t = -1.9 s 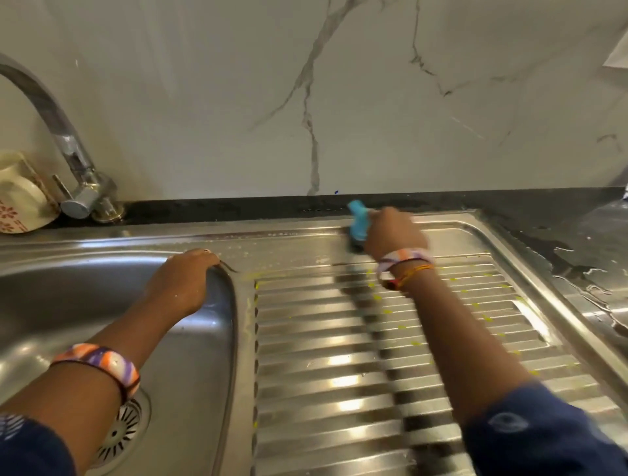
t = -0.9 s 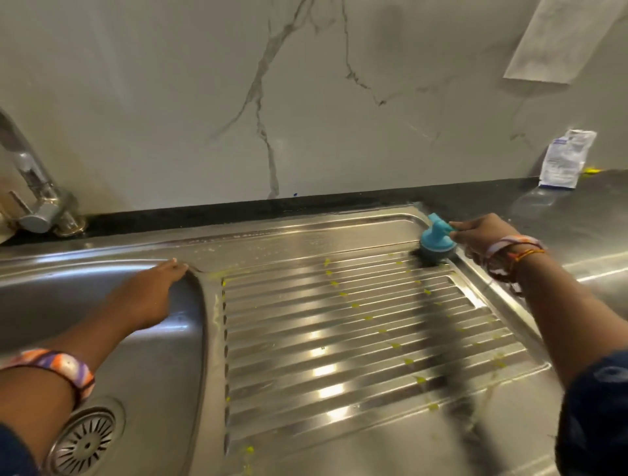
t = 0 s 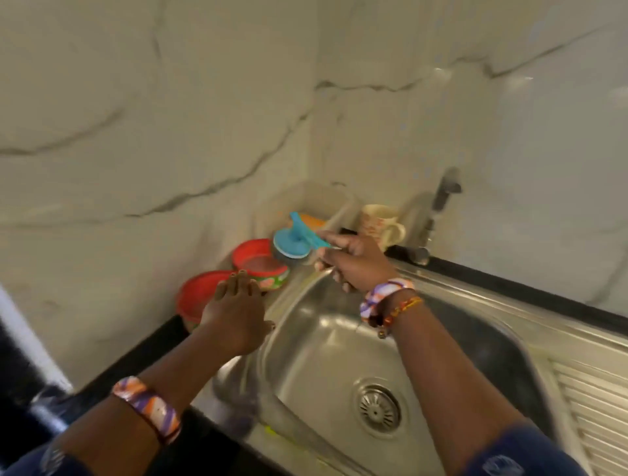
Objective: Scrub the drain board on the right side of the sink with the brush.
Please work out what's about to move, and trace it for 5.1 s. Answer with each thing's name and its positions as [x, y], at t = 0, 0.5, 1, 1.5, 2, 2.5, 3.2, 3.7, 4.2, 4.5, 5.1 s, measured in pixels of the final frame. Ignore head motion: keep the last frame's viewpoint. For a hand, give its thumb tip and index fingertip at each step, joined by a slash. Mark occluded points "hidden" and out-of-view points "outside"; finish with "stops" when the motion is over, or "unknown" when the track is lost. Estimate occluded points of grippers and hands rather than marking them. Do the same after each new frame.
blue scrub brush: [296, 240] [252, 248] [259, 238] [562, 331] outside [581, 356] outside outside [565, 343] outside outside
left hand: [273, 312]/[254, 269] [271, 285]/[258, 261] [254, 284]/[255, 280] [499, 387]/[482, 346] [531, 417]/[538, 431] [538, 423]/[543, 427] [533, 426]/[526, 425] [534, 426]/[541, 423] [541, 428]/[529, 428] [535, 428]/[540, 427] [539, 429]/[546, 430]
right hand: [315, 250]/[307, 231] [262, 253]/[258, 244] [280, 248]/[275, 233] [583, 353]/[565, 333] outside [615, 366]/[597, 353] outside outside [589, 344]/[576, 330] outside outside

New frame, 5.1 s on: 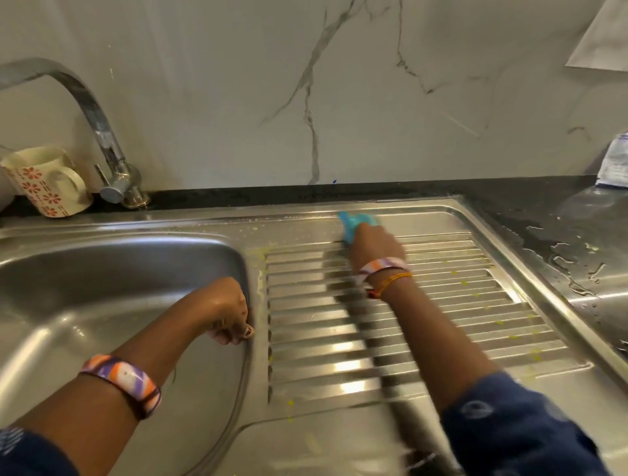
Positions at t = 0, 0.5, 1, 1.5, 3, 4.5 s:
blue scrub brush: [354, 226] [429, 225] [314, 238] [417, 231] [343, 257] [409, 258]
right hand: [353, 231]/[357, 233] [452, 219]/[454, 225] [318, 233]/[324, 238] [443, 222]/[445, 230] [349, 253]/[356, 257] [449, 263]/[440, 245]

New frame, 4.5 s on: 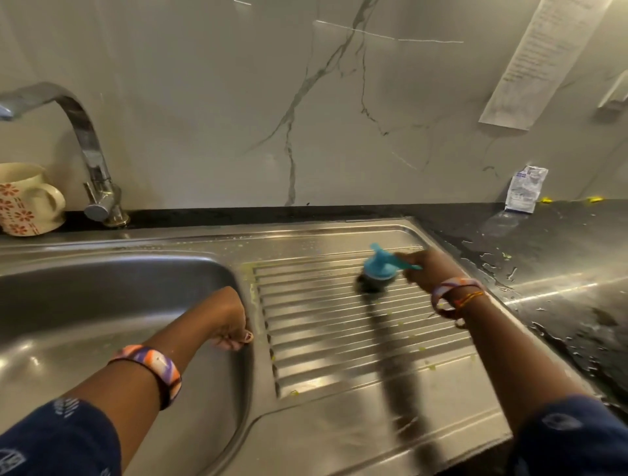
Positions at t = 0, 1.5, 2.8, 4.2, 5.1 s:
blue scrub brush: [381, 266] [299, 293] [412, 281] [301, 284] [266, 275]
left hand: [241, 336]/[242, 332] [243, 341]/[240, 350] [246, 336]/[242, 348] [246, 338]/[233, 290] [245, 339]/[235, 309]
right hand: [412, 268]/[404, 255] [316, 292]/[310, 287] [439, 283]/[435, 275] [315, 285]/[310, 277] [282, 273]/[274, 259]

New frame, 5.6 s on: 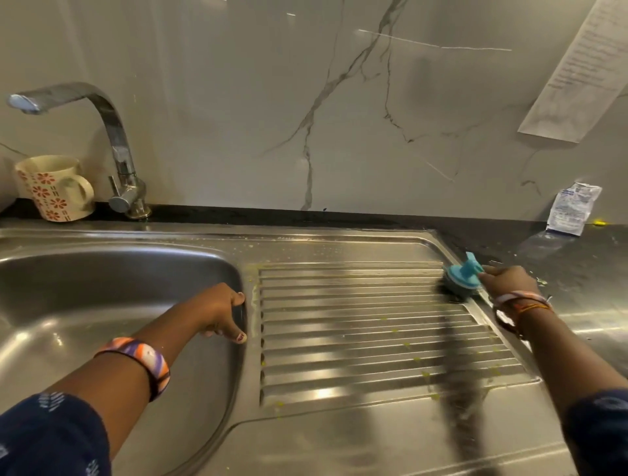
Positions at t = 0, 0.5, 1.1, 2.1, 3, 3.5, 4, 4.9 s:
blue scrub brush: [464, 275] [263, 275] [362, 257] outside [197, 264] [248, 290] [250, 350] [248, 409]
left hand: [241, 340]/[240, 294] [239, 340]/[237, 302] [242, 343]/[238, 311] outside [143, 363]/[143, 335] [227, 400]/[211, 414] [235, 415]/[224, 416] [237, 412]/[215, 427]
right hand: [476, 273]/[476, 271] [281, 271]/[274, 259] [376, 255]/[375, 256] outside [224, 275]/[218, 264] [261, 279]/[258, 274] [266, 339]/[256, 338] [276, 389]/[254, 383]

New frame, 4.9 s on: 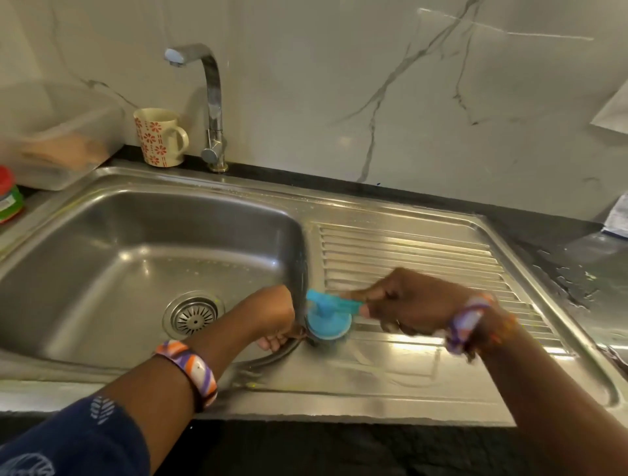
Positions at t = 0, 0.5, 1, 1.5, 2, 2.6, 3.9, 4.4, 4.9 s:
blue scrub brush: [330, 315] [327, 201] [372, 327] [316, 208] [452, 232] [421, 238] [481, 230] [470, 230] [500, 236]
left hand: [304, 330]/[290, 335] [305, 327]/[285, 336] [305, 324]/[285, 338] [309, 329]/[289, 339] [310, 331]/[288, 331] [325, 290]/[351, 247] [390, 283]/[388, 242] stops
right hand: [354, 303]/[334, 298] [337, 205]/[335, 202] [395, 326]/[374, 307] [330, 206]/[328, 203] [459, 234]/[468, 238] [438, 246]/[435, 235] [481, 221]/[480, 222] [480, 219]/[479, 223] [511, 230]/[509, 231]

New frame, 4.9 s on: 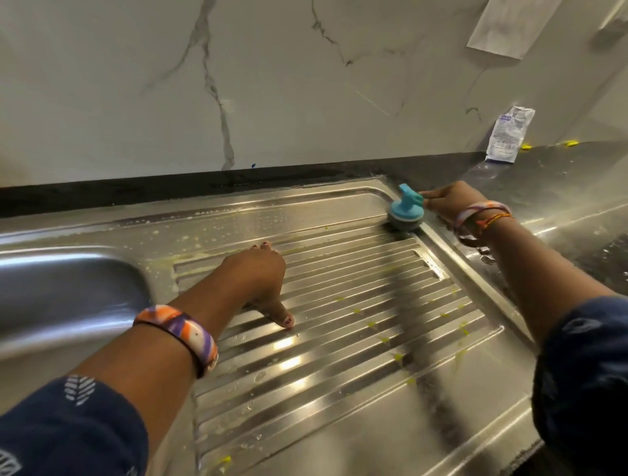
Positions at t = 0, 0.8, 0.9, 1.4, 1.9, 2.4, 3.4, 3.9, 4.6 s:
blue scrub brush: [406, 208] [385, 210] [311, 225] [425, 226] [373, 242] [411, 229] [437, 235] [423, 252] [349, 286]
left hand: [292, 320]/[278, 257] [291, 321]/[268, 275] [290, 320]/[269, 278] [291, 317]/[272, 279] [291, 318]/[270, 273] [293, 317]/[269, 273] [291, 318]/[269, 266] [266, 311]/[234, 283] [197, 342]/[184, 304]
right hand: [416, 200]/[413, 198] [386, 202]/[382, 202] [331, 215]/[325, 213] [438, 224]/[430, 220] [390, 235]/[382, 229] [416, 225]/[408, 218] [452, 232]/[444, 224] [439, 267]/[434, 249] [388, 288]/[382, 282]

